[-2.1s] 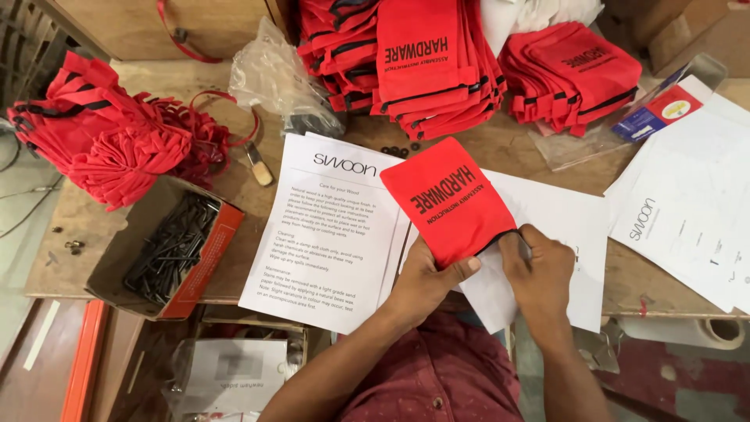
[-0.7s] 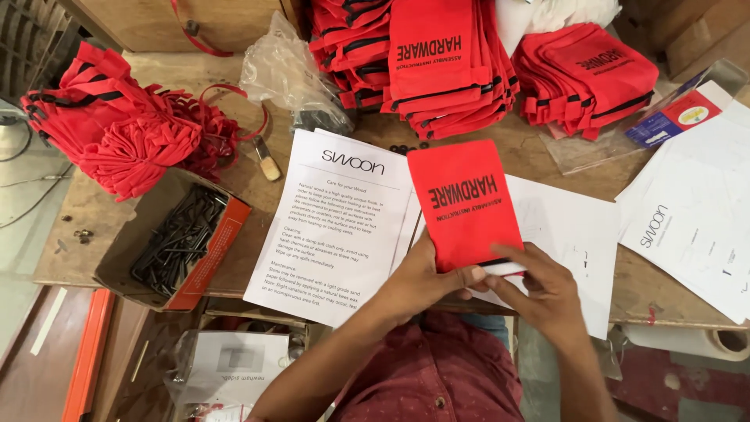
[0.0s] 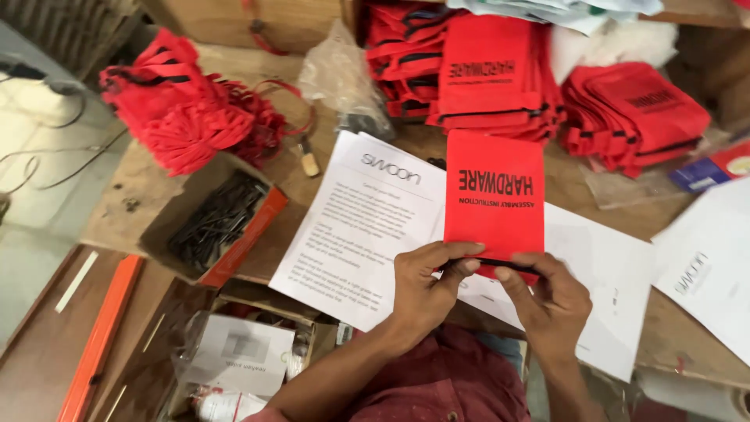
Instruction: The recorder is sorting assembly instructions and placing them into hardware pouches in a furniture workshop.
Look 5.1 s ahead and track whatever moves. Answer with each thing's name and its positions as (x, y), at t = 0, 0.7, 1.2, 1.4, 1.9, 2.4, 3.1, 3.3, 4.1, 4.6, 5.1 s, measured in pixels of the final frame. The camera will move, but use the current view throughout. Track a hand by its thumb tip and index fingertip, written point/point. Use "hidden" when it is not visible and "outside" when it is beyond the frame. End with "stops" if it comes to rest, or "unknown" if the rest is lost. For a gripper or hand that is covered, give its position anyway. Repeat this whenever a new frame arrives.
red HARDWARE zip pouch: (493, 202) (416, 69) stops
Swoon assembly diagram sheet: (568, 281) (568, 281) (568, 281) (568, 281) (568, 281) (568, 281) (568, 281) (568, 281) (543, 260) (539, 266) (541, 274)
left hand: (474, 260)/(477, 242) (397, 275)/(399, 260) (370, 316)/(373, 298) (370, 355)/(384, 313) (355, 359)/(375, 319) (341, 343)/(365, 321) (358, 322)/(362, 309) (358, 317)/(363, 304) (359, 319)/(359, 310) stops
right hand: (500, 270)/(515, 253) (450, 80)/(448, 73) (464, 70)/(467, 67) (460, 95)/(464, 90) (511, 353)/(508, 301) (584, 374)/(569, 335) (599, 401)/(599, 366) outside (590, 349)/(593, 326) (586, 352)/(582, 321) (591, 346)/(602, 339)

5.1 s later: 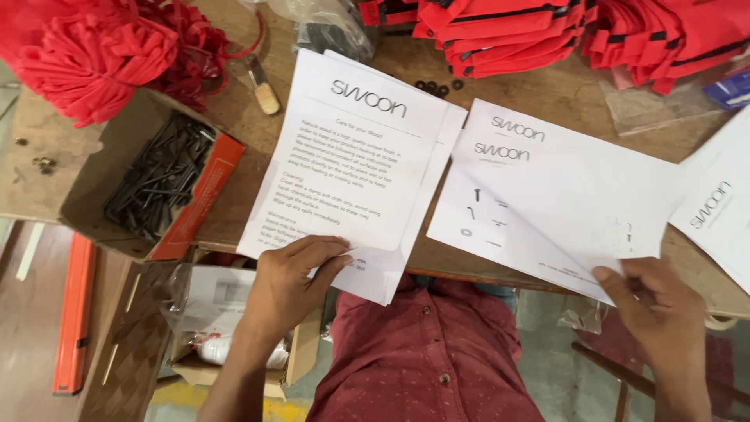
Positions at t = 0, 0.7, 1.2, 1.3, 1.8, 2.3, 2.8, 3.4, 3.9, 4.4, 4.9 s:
Swoon wood care sheet: (337, 170) (333, 161) (338, 163) (339, 163) (336, 157) (336, 159) (338, 172) (373, 197) (313, 190) (291, 185) (385, 232)
Swoon assembly diagram sheet: (557, 205) (544, 206) (546, 208) (546, 208) (546, 216) (545, 217) (552, 196) (456, 147) (433, 186) (400, 172) (396, 211)
left hand: (345, 261)/(342, 251) (310, 249)/(297, 222) (321, 250)/(306, 222) (321, 250)/(306, 221) (326, 251)/(306, 221) (325, 252)/(306, 222) (266, 235)/(271, 237) (331, 267)/(340, 265) (318, 268)/(327, 271) (322, 248)/(330, 248) (280, 233)/(236, 190)
right hand: (598, 279)/(610, 270) (583, 285)/(587, 271) (575, 288)/(573, 270) (577, 286)/(574, 269) (564, 304)/(563, 276) (565, 304)/(561, 274) (640, 263)/(644, 254) (472, 246)/(460, 236) (470, 240)/(468, 249) (460, 237)/(444, 219) (460, 252)/(431, 231)

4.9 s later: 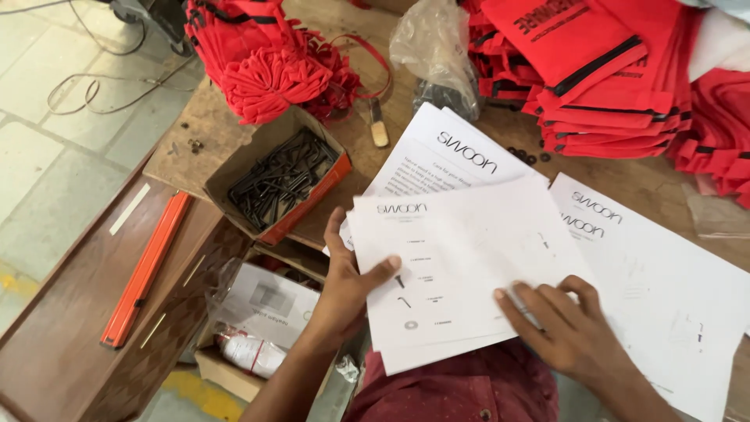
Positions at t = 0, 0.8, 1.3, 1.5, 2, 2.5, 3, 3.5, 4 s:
Swoon wood care sheet: (451, 281) (564, 216) (555, 215) (558, 219) (554, 254) (520, 257) (474, 271) (474, 270) (481, 265)
Swoon assembly diagram sheet: (469, 264) (565, 211) (557, 210) (559, 214) (554, 254) (520, 257) (474, 271) (474, 270) (481, 265)
left hand: (379, 252)/(343, 209) (441, 223)/(415, 188) (466, 231)/(440, 208) (453, 217)/(433, 203) (435, 213)/(439, 199) (423, 215)/(424, 203) (420, 218)/(422, 204) (419, 219)/(423, 207) (425, 215)/(426, 203)
right hand: (526, 316)/(506, 288) (647, 228)/(663, 210) (602, 243)/(600, 231) (612, 242)/(615, 230) (646, 280)/(655, 252) (593, 289)/(604, 256) (494, 336)/(464, 309) (477, 360)/(468, 308) (485, 360)/(477, 298)

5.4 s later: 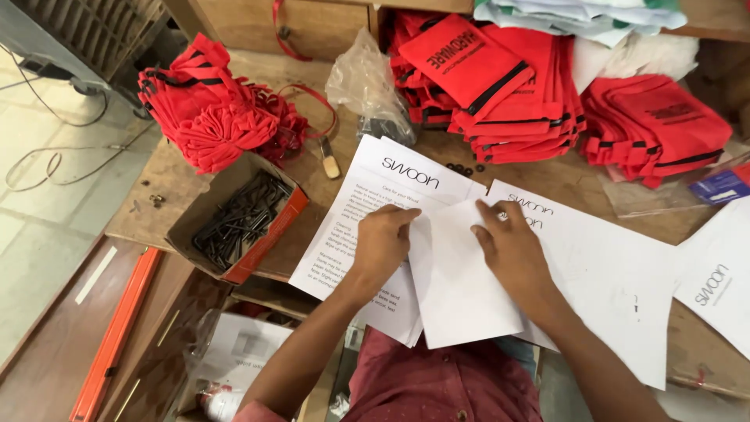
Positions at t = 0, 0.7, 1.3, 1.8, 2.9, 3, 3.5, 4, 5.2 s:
Swoon wood care sheet: (464, 272) (460, 275) (461, 276) (496, 241) (469, 235) (469, 236) (467, 234) (468, 233) (474, 224)
Swoon assembly diagram sheet: (464, 272) (460, 275) (461, 276) (496, 241) (469, 235) (469, 236) (467, 234) (468, 233) (474, 224)
left hand: (403, 224)/(418, 208) (406, 230)/(418, 217) (405, 232)/(417, 218) (458, 208)/(461, 176) (466, 321)/(455, 295) (467, 321)/(455, 294) (465, 321)/(456, 294) (466, 319)/(457, 290) (485, 280)/(511, 249)
right hand: (476, 228)/(482, 203) (476, 247)/(484, 225) (517, 369)/(527, 361) (527, 253)/(526, 257) (499, 285)/(469, 249) (498, 284)/(466, 248) (489, 282)/(458, 242) (489, 282)/(458, 240) (534, 293)/(519, 263)

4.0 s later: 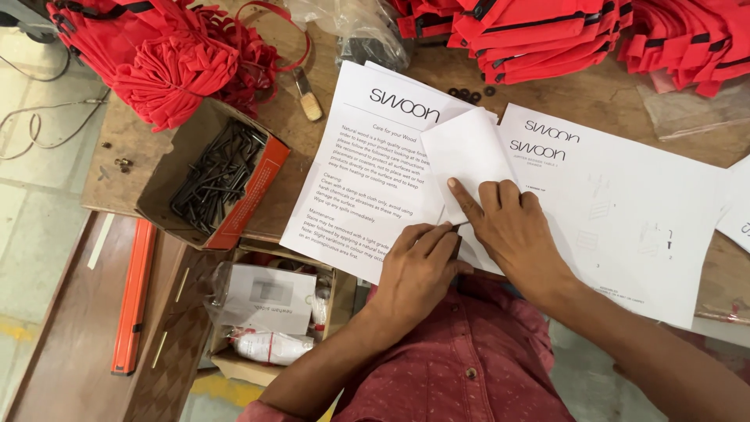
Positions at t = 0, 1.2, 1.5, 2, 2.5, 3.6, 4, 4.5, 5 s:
Swoon wood care sheet: (469, 166) (475, 155) (470, 161) (491, 166) (525, 205) (489, 228) (489, 234) (487, 235) (477, 235)
Swoon assembly diagram sheet: (469, 166) (475, 155) (470, 161) (491, 166) (525, 205) (489, 228) (489, 234) (487, 235) (477, 235)
left hand: (467, 265)/(456, 235) (488, 218)/(518, 181) (469, 173)/(502, 137) (472, 139)/(514, 104) (466, 184)/(483, 182) (445, 209)/(443, 208) (449, 211)/(444, 211) (447, 213)/(441, 215) (436, 215)/(431, 216)
right hand: (493, 220)/(456, 177) (544, 229)/(528, 198) (539, 231)/(523, 195) (501, 193)/(531, 184) (598, 170)/(608, 162) (746, 40)/outside (723, 43)/(747, 38) outside outside

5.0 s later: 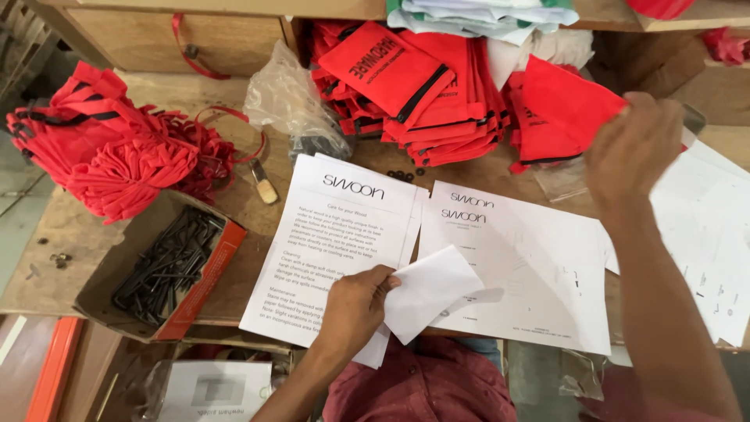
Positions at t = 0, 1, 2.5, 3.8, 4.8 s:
Swoon wood care sheet: (431, 293) (311, 253) (450, 225) (453, 297) (448, 298)
Swoon assembly diagram sheet: (431, 293) (311, 253) (450, 225) (453, 297) (448, 298)
red HARDWARE zip pouch: (568, 108) (378, 231) (393, 225) (397, 230) (429, 207)
left hand: (395, 278)/(391, 280) (290, 280)/(296, 268) (424, 254)/(416, 251) (433, 266)/(421, 250) (439, 247)/(435, 222)
right hand: (615, 122)/(623, 105) (412, 289)/(400, 251) (456, 229)/(449, 226) (463, 295)/(468, 260) (457, 283)/(469, 249)

